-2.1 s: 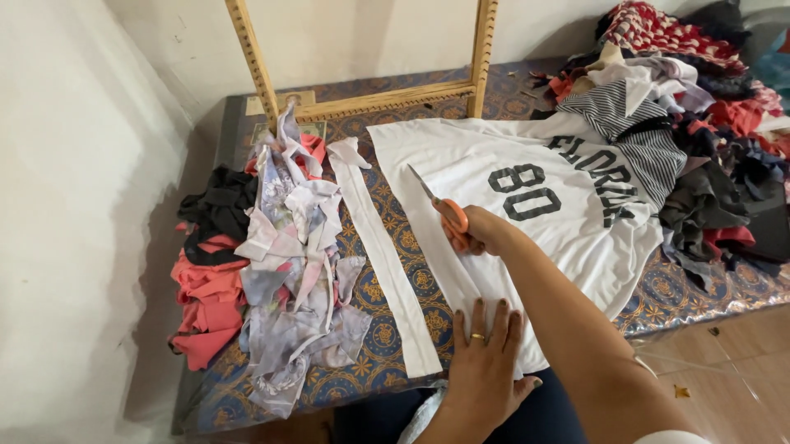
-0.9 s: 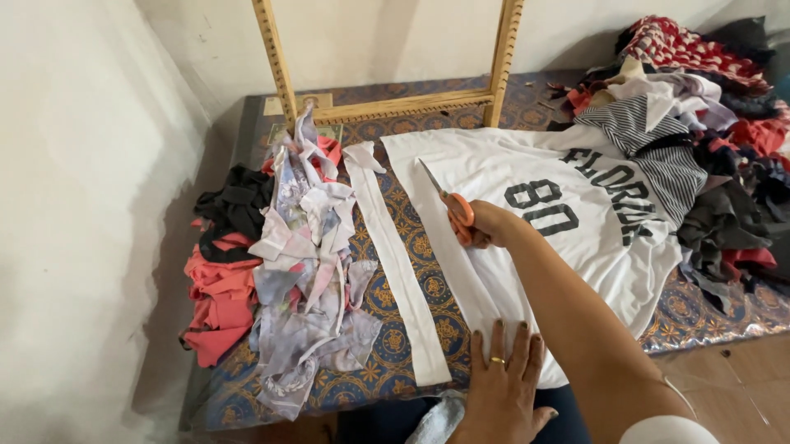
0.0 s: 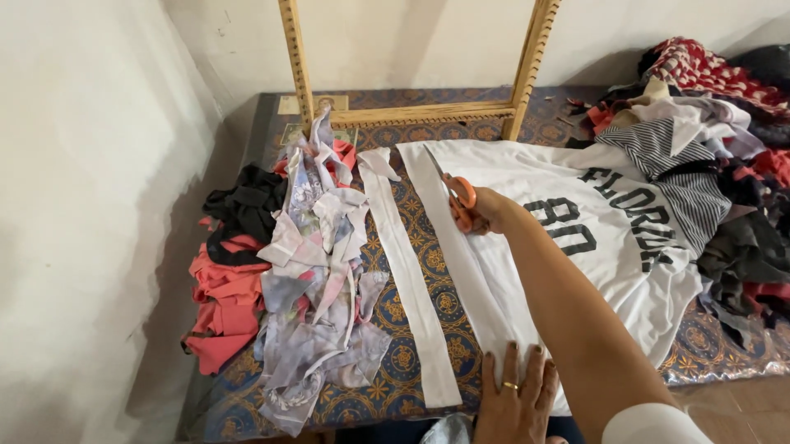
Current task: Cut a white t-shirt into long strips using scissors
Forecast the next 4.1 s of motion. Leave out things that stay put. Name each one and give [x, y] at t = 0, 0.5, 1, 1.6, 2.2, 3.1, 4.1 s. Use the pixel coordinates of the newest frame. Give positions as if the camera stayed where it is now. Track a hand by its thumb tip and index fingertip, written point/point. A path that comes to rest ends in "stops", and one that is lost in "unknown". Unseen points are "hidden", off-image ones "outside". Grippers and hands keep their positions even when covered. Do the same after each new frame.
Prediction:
orange-handled scissors: [456, 194] [451, 187] [445, 184] [445, 180] [442, 174] [526, 212] [524, 215]
white FLORIDA 80 t-shirt: [559, 236] [564, 236] [566, 235] [570, 239] [568, 241] [587, 252] [596, 250]
long white fabric strip: hidden hidden hidden hidden [456, 261] [467, 271] [447, 312]
left hand: [567, 436]/[554, 365] [543, 397]/[552, 369] [544, 393]/[551, 374] [550, 386]/[555, 376] [551, 384]/[560, 371] [556, 380]/[516, 309] [430, 208]/[425, 203]
right hand: [448, 171]/[455, 213] [445, 158]/[449, 209] [439, 154]/[447, 204] [438, 154]/[445, 199] [435, 155]/[441, 188] [521, 204]/[519, 225] [513, 216]/[509, 214]

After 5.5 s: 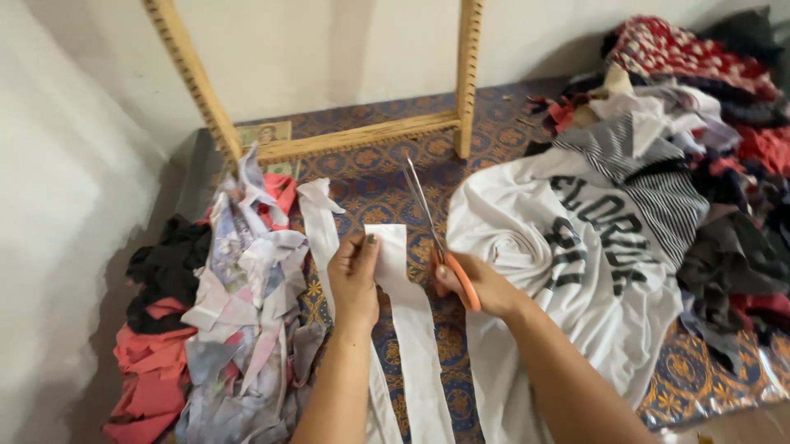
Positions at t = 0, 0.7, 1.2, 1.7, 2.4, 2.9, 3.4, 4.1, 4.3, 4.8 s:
orange-handled scissors: [444, 257] [415, 302] [412, 301] [411, 306] [412, 306] [412, 299] [411, 292] [413, 287] [413, 288] [459, 233]
long white fabric strip: [416, 339] [395, 347] [396, 349] [391, 356] [401, 353] [400, 349] [402, 352] [396, 355] [397, 354] [397, 364]
left hand: [374, 240]/[380, 246] [352, 238]/[352, 240] [344, 236]/[345, 241] [325, 238]/[351, 214] [350, 243]/[355, 247] [362, 241]/[361, 250] [385, 250]/[376, 263] [388, 248]/[382, 265] [391, 249]/[383, 266] [412, 268]/[402, 270]
right hand: [432, 271]/[438, 285] [406, 320]/[427, 332] [409, 321]/[426, 334] [409, 315]/[426, 343] [419, 318]/[433, 347] [420, 313]/[433, 339] [415, 314]/[426, 336] [414, 307]/[428, 332] [414, 309]/[428, 333] [422, 264]/[446, 281]

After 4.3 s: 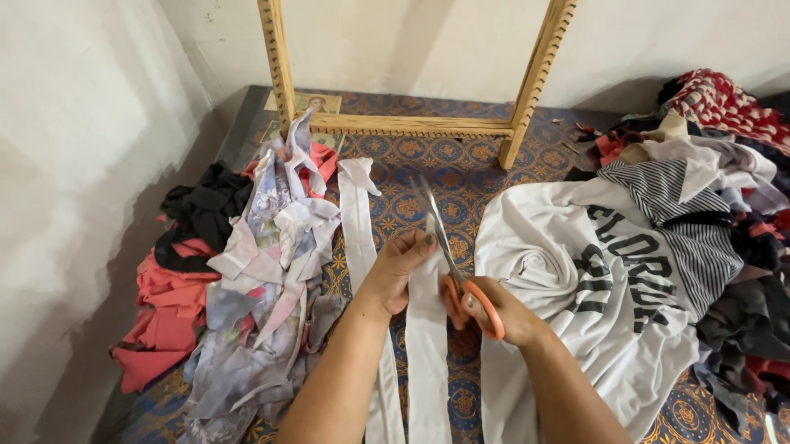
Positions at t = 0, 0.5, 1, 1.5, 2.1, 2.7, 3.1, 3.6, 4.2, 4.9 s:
orange-handled scissors: [457, 277] [516, 232] [527, 228] outside [607, 243] [554, 250] [548, 250] [654, 259] [733, 410] [645, 437]
white FLORIDA 80 t-shirt: [585, 284] [585, 284] [585, 284] [585, 284] [585, 284] [585, 284] [585, 284] [585, 284] [552, 282] [508, 257]
long white fabric strip: [426, 339] [429, 347] [434, 354] [473, 341] [488, 339] [392, 274] [393, 310] [387, 323] [383, 275] [383, 275]
small white fabric scrap: hidden hidden [471, 263] [704, 223] hidden hidden hidden hidden hidden hidden
left hand: [434, 238]/[421, 253] [453, 260]/[442, 260] [463, 278]/[456, 265] [446, 264]/[449, 257] [454, 229]/[455, 219] [352, 42]/[350, 44] [398, 225]/[364, 190] [408, 236]/[395, 216] [475, 193]/[454, 156] [484, 235]/[466, 200]
right hand: [458, 297]/[461, 324] [473, 255]/[493, 276] [486, 250]/[480, 267] outside/[763, 272] [580, 245]/[575, 243] [527, 257]/[526, 252] [518, 253]/[522, 252] [653, 258]/[620, 265] [665, 416]/[660, 398] outside/[615, 434]

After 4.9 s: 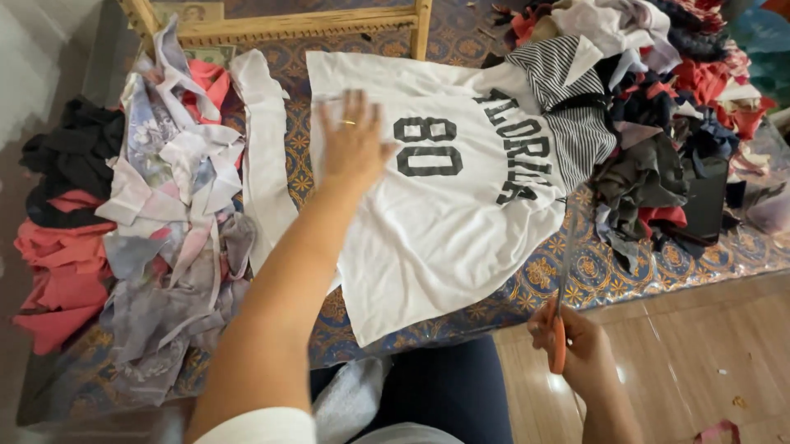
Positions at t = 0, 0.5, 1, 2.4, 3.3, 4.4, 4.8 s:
orange-handled scissors: [559, 314] [551, 321] [512, 364] [493, 397] [462, 361] [456, 345] [449, 332]
white FLORIDA 80 t-shirt: [427, 166] [437, 146] [430, 153] [445, 159] [435, 157] stops
left hand: [403, 147]/[380, 110] [546, 220]/[516, 147] [450, 239]/[437, 196] [430, 327]/[427, 305] [421, 323]/[425, 319] [418, 329]/[425, 318] [423, 327]/[429, 327]
right hand: [540, 330]/[535, 317] [532, 340]/[528, 330] [494, 382]/[489, 379] [496, 415]/[486, 429] [462, 373]/[463, 396] [450, 354]/[462, 383] [446, 342]/[455, 375]

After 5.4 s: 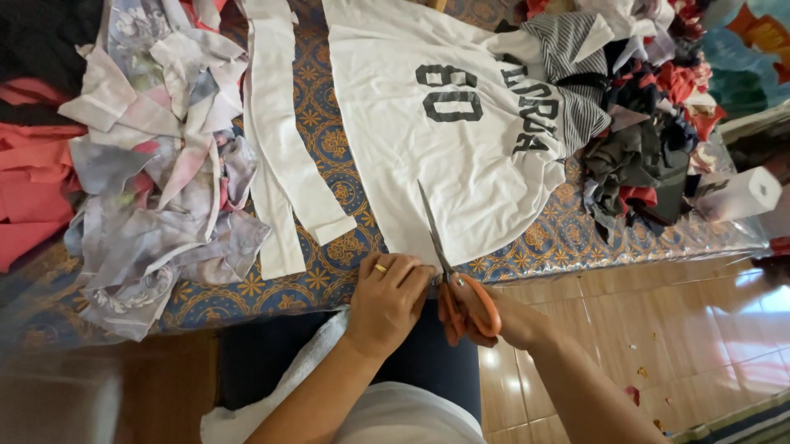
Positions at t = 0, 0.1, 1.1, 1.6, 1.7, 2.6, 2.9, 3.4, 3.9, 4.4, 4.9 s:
orange-handled scissors: [451, 276] [449, 276] [452, 275] [454, 288] [450, 285] [446, 255] [441, 236] [439, 244] [436, 229] [422, 208] [416, 193]
left hand: [431, 271]/[438, 271] [431, 272]/[439, 270] [431, 277]/[437, 262] [433, 287]/[431, 261] [432, 298]/[430, 267] [429, 308]/[435, 279] [431, 309]/[439, 285] [429, 310]/[439, 288] [429, 312]/[437, 291] stops
right hand: [452, 276]/[444, 315] [438, 276]/[438, 313] [454, 283]/[457, 322] [455, 286]/[461, 329] [461, 288]/[451, 323] [460, 268]/[448, 279] [450, 236]/[441, 279] [442, 246]/[442, 283] [448, 236]/[444, 242] [429, 202]/[419, 235] [420, 176]/[412, 227]

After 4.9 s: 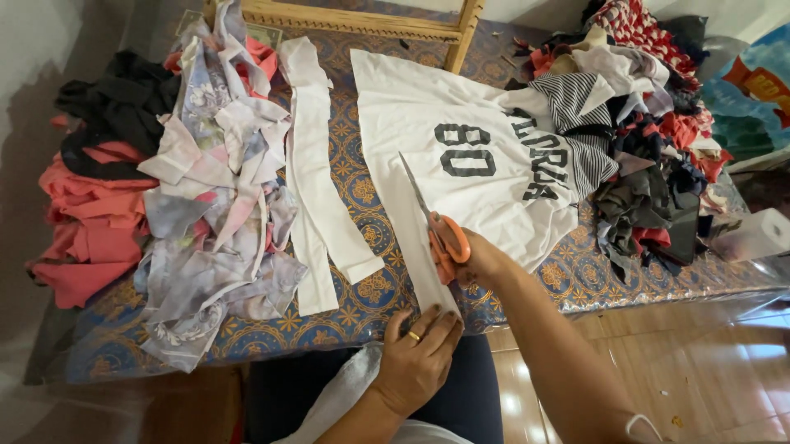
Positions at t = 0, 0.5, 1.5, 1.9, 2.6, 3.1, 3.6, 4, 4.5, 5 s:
orange-handled scissors: [437, 227] [430, 214] [444, 227] [425, 211] [421, 191] [419, 190] [420, 182] [420, 190] [415, 171] [414, 171]
white FLORIDA 80 t-shirt: [465, 160] [462, 160] [465, 166] [464, 170] [464, 167] [462, 166] [468, 171] [467, 175] stops
left hand: [453, 343]/[460, 321] [454, 346]/[461, 323] [449, 314]/[451, 307] [449, 324]/[451, 321] [452, 332]/[454, 324] [466, 321]/[457, 306] [461, 330]/[457, 284] [467, 348]/[461, 298] [472, 358]/[467, 304] [472, 364]/[468, 308]
right hand: [441, 212]/[434, 258] [436, 198]/[429, 243] [449, 207]/[445, 263] [427, 192]/[422, 249] [426, 165]/[417, 223] [422, 171]/[416, 220] [421, 160]/[413, 222] [424, 167]/[416, 221] [419, 142]/[406, 200] [420, 147]/[408, 199]

